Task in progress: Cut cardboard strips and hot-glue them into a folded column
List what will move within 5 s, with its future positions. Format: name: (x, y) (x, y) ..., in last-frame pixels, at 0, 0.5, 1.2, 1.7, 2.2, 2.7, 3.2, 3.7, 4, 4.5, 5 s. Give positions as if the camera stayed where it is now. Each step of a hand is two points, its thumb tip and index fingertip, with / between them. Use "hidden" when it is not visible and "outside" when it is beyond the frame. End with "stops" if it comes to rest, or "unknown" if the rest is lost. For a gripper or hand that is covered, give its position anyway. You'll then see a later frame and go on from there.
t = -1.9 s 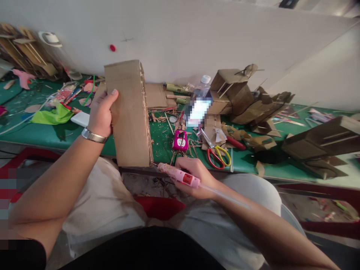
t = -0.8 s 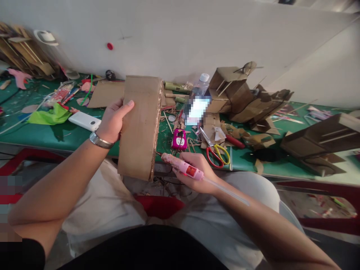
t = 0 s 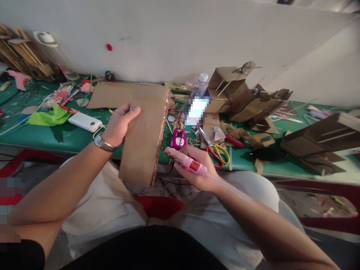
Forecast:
folded brown cardboard piece: (145, 137) (152, 144) (155, 145) (164, 147) (174, 142) (174, 143) (176, 138) stops
pink hot glue gun: (187, 162) (200, 151) (206, 144) (205, 144) (212, 140) (218, 138) (224, 136) (225, 134) (228, 136) (223, 137) (222, 143)
left hand: (140, 108)/(142, 108) (143, 111)/(148, 116) (144, 120)/(152, 118) (162, 124)/(162, 118) (164, 132)/(171, 108) (158, 132)/(160, 101) (160, 127)/(162, 121) (162, 128)/(162, 115) (162, 128)/(163, 117) (162, 129)/(164, 120) (162, 127)/(164, 117)
right hand: (175, 164)/(181, 165) (182, 153)/(179, 135) (187, 145)/(188, 126) (181, 146)/(187, 127) (187, 141)/(202, 114) (194, 141)/(210, 113) (197, 139)/(215, 111) (197, 139)/(217, 109) (197, 140)/(220, 109) (195, 141)/(218, 111) (193, 142)/(217, 114)

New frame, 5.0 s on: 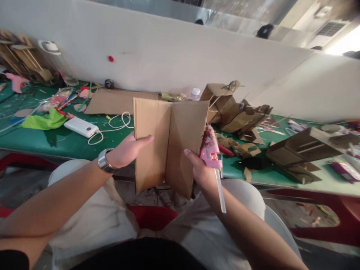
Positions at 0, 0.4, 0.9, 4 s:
folded brown cardboard piece: (169, 146) (170, 145) (170, 144) (146, 146)
pink hot glue gun: (210, 150) (212, 152) (212, 154) (199, 154)
left hand: (157, 134)/(159, 124) (157, 134)/(160, 122) (158, 136)/(159, 122) (145, 121)/(150, 129)
right hand: (185, 148)/(207, 124) (186, 149)/(206, 124) (186, 149)/(206, 125) (178, 154)/(184, 133)

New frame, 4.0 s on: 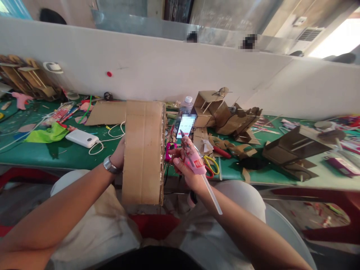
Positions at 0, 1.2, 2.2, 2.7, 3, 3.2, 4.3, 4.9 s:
folded brown cardboard piece: (144, 153) (145, 156) (149, 179) (154, 190) (156, 193) (156, 191) (158, 164) (158, 165)
pink hot glue gun: (192, 157) (194, 159) (195, 151) (198, 154) (201, 156) (200, 156) (194, 153) (191, 155)
left hand: (141, 130)/(147, 137) (143, 141)/(142, 134) (155, 144)/(157, 142) (161, 156)/(166, 150) (162, 157)/(167, 153) (161, 156)/(166, 152) (153, 142)/(156, 137) (154, 145)/(157, 139)
right hand: (173, 159)/(178, 139) (174, 158)/(174, 147) (187, 145)/(183, 136) unknown

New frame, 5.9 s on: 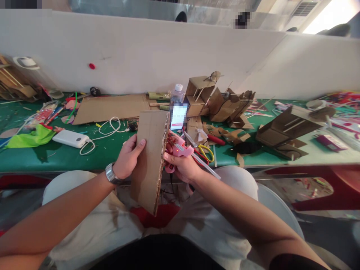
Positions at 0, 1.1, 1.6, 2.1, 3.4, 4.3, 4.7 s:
folded brown cardboard piece: (150, 160) (152, 153) (143, 142) (135, 131) hidden (142, 146) (133, 136)
pink hot glue gun: (180, 146) (188, 143) (189, 144) (185, 141) (191, 135) (184, 140) (178, 142)
left hand: (145, 140)/(148, 133) (137, 140)/(142, 134) unknown
right hand: (162, 155)/(166, 138) (168, 148)/(174, 130) (170, 146)/(175, 130) (171, 138)/(174, 140) (178, 135)/(179, 126) (171, 143)/(168, 130) (167, 145)/(165, 138)

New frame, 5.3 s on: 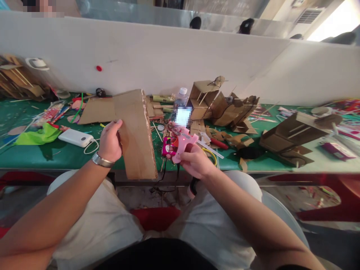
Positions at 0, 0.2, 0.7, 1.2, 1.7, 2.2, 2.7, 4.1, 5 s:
folded brown cardboard piece: (136, 136) (138, 138) (140, 142) (142, 143) (142, 142) (141, 143) (145, 152) (152, 157) (151, 156)
pink hot glue gun: (183, 142) (182, 142) (181, 142) (181, 143) (181, 142) (182, 142) (181, 148) (179, 153) (178, 151)
left hand: (123, 121)/(120, 128) (125, 123)/(122, 127) (130, 125)/(130, 126) (131, 126)/(131, 128) (131, 126)/(130, 128) (130, 127)/(130, 127) (132, 132)/(135, 136) (135, 137)/(140, 138) (135, 136)/(140, 137)
right hand: (175, 157)/(175, 145) (175, 162)/(173, 143) (172, 166)/(169, 146) (172, 164)/(169, 146) (174, 164)/(172, 149) (175, 158)/(172, 147) (178, 160)/(175, 159) (178, 166)/(172, 154) (176, 168)/(170, 150)

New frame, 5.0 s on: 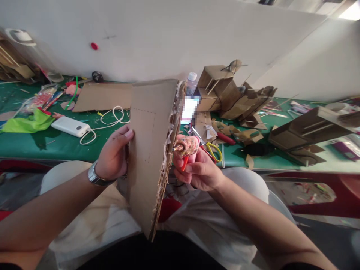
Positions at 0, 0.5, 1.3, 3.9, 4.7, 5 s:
folded brown cardboard piece: (155, 152) (156, 152) (152, 150) (166, 128) (170, 136) (170, 139)
pink hot glue gun: (187, 147) (188, 147) (188, 145) (256, 140) stops
left hand: (136, 128)/(142, 129) (136, 129)/(142, 127) (134, 127)/(137, 131) (155, 153)/(147, 121) (147, 141)/(142, 117) (146, 139)/(136, 112)
right hand: (184, 168)/(177, 145) (185, 169)/(178, 147) (186, 166)/(179, 146) (182, 158)/(186, 129) (188, 144)/(190, 133) (193, 141)/(195, 130)

